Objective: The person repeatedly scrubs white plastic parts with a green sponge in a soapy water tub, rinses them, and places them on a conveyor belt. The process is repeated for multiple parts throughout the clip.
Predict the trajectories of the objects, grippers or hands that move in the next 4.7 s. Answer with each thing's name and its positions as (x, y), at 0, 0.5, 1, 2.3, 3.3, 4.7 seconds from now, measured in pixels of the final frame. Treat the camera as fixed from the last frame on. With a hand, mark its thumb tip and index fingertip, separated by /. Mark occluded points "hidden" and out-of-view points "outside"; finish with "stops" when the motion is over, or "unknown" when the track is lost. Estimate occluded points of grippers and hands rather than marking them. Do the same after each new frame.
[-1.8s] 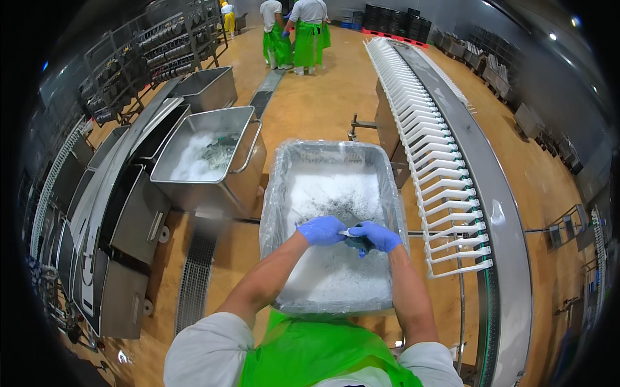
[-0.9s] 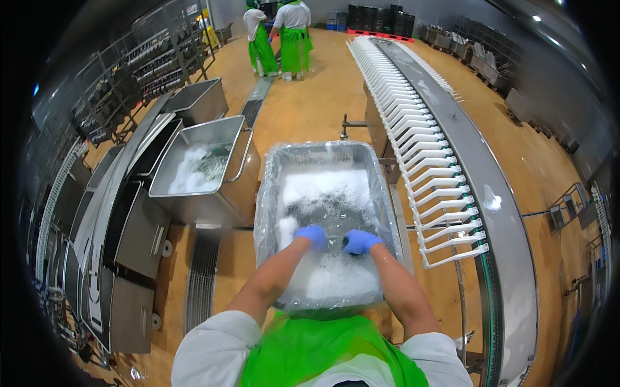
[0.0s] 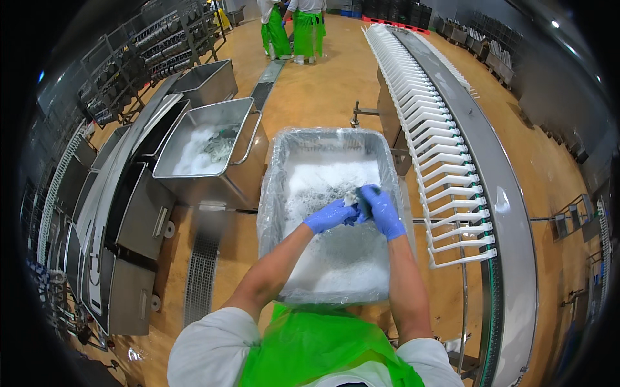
green scouring sponge: (363, 203) (358, 199) (356, 197) (344, 210) hidden (366, 220)
white plastic hook part: (350, 200) (351, 208) (338, 222) (313, 195) (461, 259) (466, 275)
left hand: (355, 211)/(357, 216) (352, 212)/(353, 218) (344, 207)/(351, 209) (294, 165)/(303, 176) (481, 265)/(496, 253) (322, 243)/(323, 235)
right hand: (363, 187)/(358, 192) (350, 197)/(349, 198) (353, 192)/(348, 191) (338, 199)/(332, 202) (339, 210)/(338, 198) (368, 224)/(367, 222)

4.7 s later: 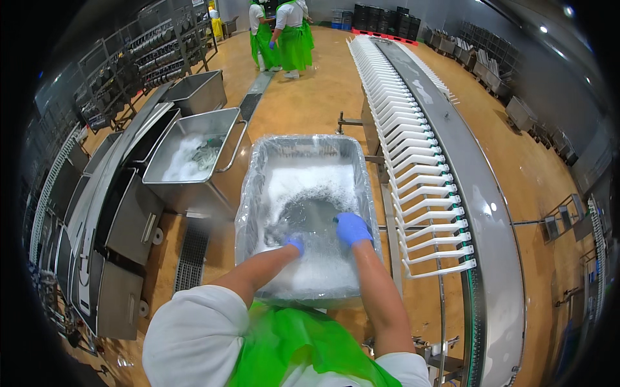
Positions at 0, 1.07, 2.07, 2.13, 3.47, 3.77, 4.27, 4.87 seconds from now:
green scouring sponge: (338, 221) (323, 197) (335, 186) (334, 184) (325, 186) (314, 203) (318, 231) (318, 203)
white plastic hook part: hidden (313, 201) (319, 200) (319, 196) (314, 202) (309, 190) (309, 186) (302, 200)
left hand: (298, 246)/(300, 239) (315, 212)/(312, 218) (321, 216)/(319, 216) (319, 212)/(319, 214) (314, 190)/(314, 200) (292, 175)/(298, 191) (298, 182)/(295, 183) (303, 193)/(300, 196)
right hand: (340, 224)/(339, 223) (317, 188)/(315, 198) (332, 181)/(326, 183) (328, 183)/(323, 181) (321, 180)/(314, 185) (316, 203)/(316, 199) (323, 222)/(322, 217) (314, 190)/(310, 194)

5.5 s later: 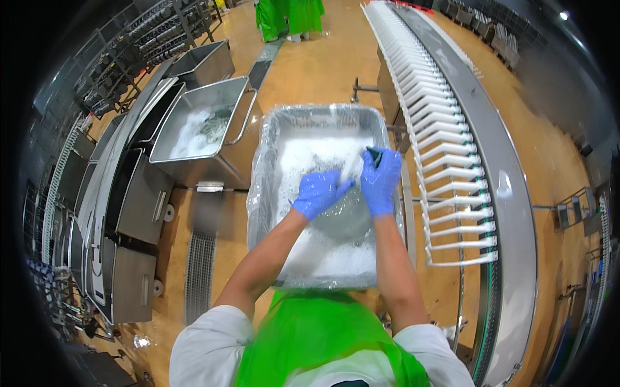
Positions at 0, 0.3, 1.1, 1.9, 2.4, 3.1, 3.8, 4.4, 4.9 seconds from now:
green scouring sponge: (374, 157) (337, 209) (341, 177) (329, 184) (329, 156) (325, 156) (328, 166) (339, 168) (334, 192)
white plastic hook part: (349, 167) (346, 168) (341, 169) (341, 167) (337, 144) (340, 143) (336, 159) (327, 183) (319, 193)
left hand: (350, 184)/(331, 187) (316, 204)/(309, 196) (334, 199)/(330, 186) (317, 197)/(317, 186) (313, 166)/(330, 186) (315, 170)/(329, 177) (298, 162)/(325, 185) (319, 172)/(327, 201) (322, 195)/(324, 197)
right hand: (367, 154)/(375, 152) (339, 200)/(341, 200) (340, 158)/(335, 161) (326, 172)/(322, 172) (328, 145)/(334, 143) (327, 142)/(324, 140) (312, 164)/(319, 156) (329, 174)/(336, 162) (336, 195)/(337, 198)

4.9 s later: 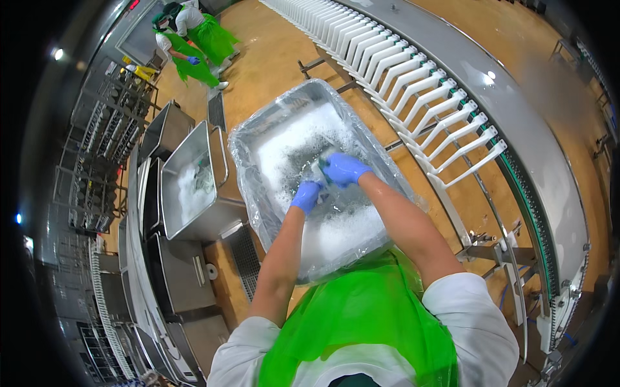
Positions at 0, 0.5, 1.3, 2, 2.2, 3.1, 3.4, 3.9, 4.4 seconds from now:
green scouring sponge: (325, 169) (315, 150) (324, 140) (341, 167) (328, 154) (327, 148) (326, 146) (316, 143) (327, 138)
white plastic hook part: (316, 177) (281, 153) (325, 186) (312, 181) (304, 180) hidden hidden (322, 165) (319, 187)
left hand: (319, 177)/(323, 178) (295, 150)/(308, 153) (319, 151)/(324, 154) (317, 154)/(322, 151) (309, 157)/(314, 153) (332, 167)/(331, 168) (330, 168)/(325, 171) (323, 178)/(331, 176) (323, 174)/(330, 175)
right hand: (328, 171)/(331, 173) (310, 152)/(317, 159) (317, 137)/(312, 133) (344, 168)/(343, 164) (329, 160)/(324, 155) (321, 148)/(328, 143) (326, 149)/(332, 148) (312, 136)/(310, 143) (327, 143)/(328, 151)

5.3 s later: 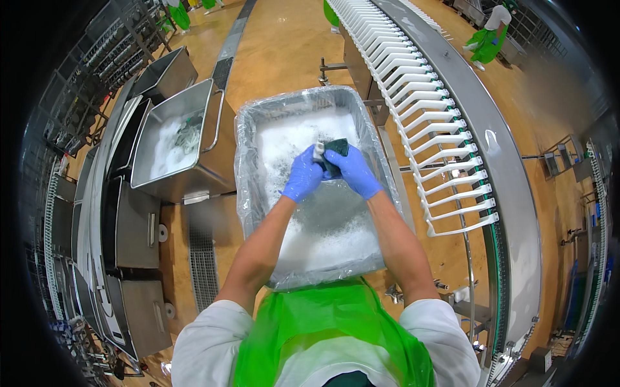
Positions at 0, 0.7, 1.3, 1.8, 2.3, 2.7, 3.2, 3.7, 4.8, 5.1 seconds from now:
green scouring sponge: (335, 155) (335, 161) (332, 150) (336, 153) (339, 149) (343, 155) (351, 145) (338, 149) (344, 164) (346, 148)
white plastic hook part: (319, 155) (318, 161) (305, 180) (307, 186) (303, 193) (299, 192) (302, 184) (301, 183) (306, 173) (323, 176)
left hand: (317, 161)/(325, 154) (320, 162)/(327, 160) (309, 147)/(321, 149) (320, 151)/(329, 167) (326, 152)/(325, 161) (322, 149)/(327, 158) (328, 149)/(333, 155) (321, 144)/(323, 153) (322, 141)/(336, 147) (315, 141)/(326, 140)
right hand: (326, 151)/(323, 153) (327, 160)/(326, 157) (333, 154)/(331, 148) (334, 143)/(331, 141) (338, 143)/(337, 138) (333, 155)/(335, 140) (343, 144)/(345, 135) (332, 153)/(331, 141) (342, 171)/(342, 164) (339, 157)/(339, 153)

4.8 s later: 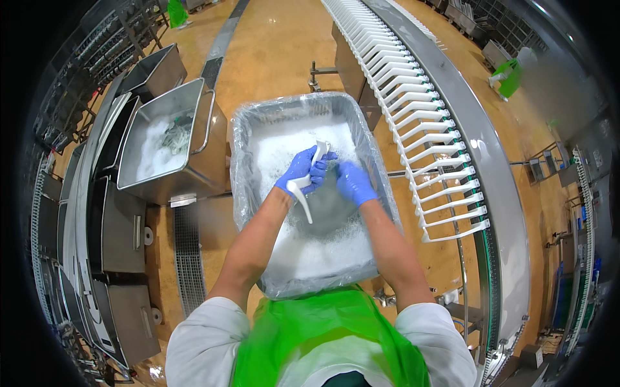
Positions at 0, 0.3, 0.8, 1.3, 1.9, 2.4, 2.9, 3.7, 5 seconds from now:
green scouring sponge: (338, 171) (342, 156) (339, 158) (348, 157) (342, 154) (346, 159) (338, 160) (343, 154) (371, 170)
white plastic hook part: (302, 181) (319, 183) (319, 202) (317, 197) (321, 199) (318, 195) (303, 203) (326, 195) (317, 203)
left hand: (319, 149)/(333, 156) (312, 149)/(323, 148) (330, 167)/(333, 157) (333, 163)/(338, 159) (335, 163)/(334, 162) (333, 161)/(337, 160) (319, 176)/(319, 183) (336, 159)/(337, 173) (342, 162)/(341, 182)
right hand: (337, 178)/(335, 172) (335, 165)/(334, 161) (333, 157)/(332, 159) (344, 153)/(341, 153) (338, 152)/(334, 155) (341, 156)/(338, 156) (339, 171)/(336, 163) (340, 156)/(337, 147) (366, 166)/(365, 156)

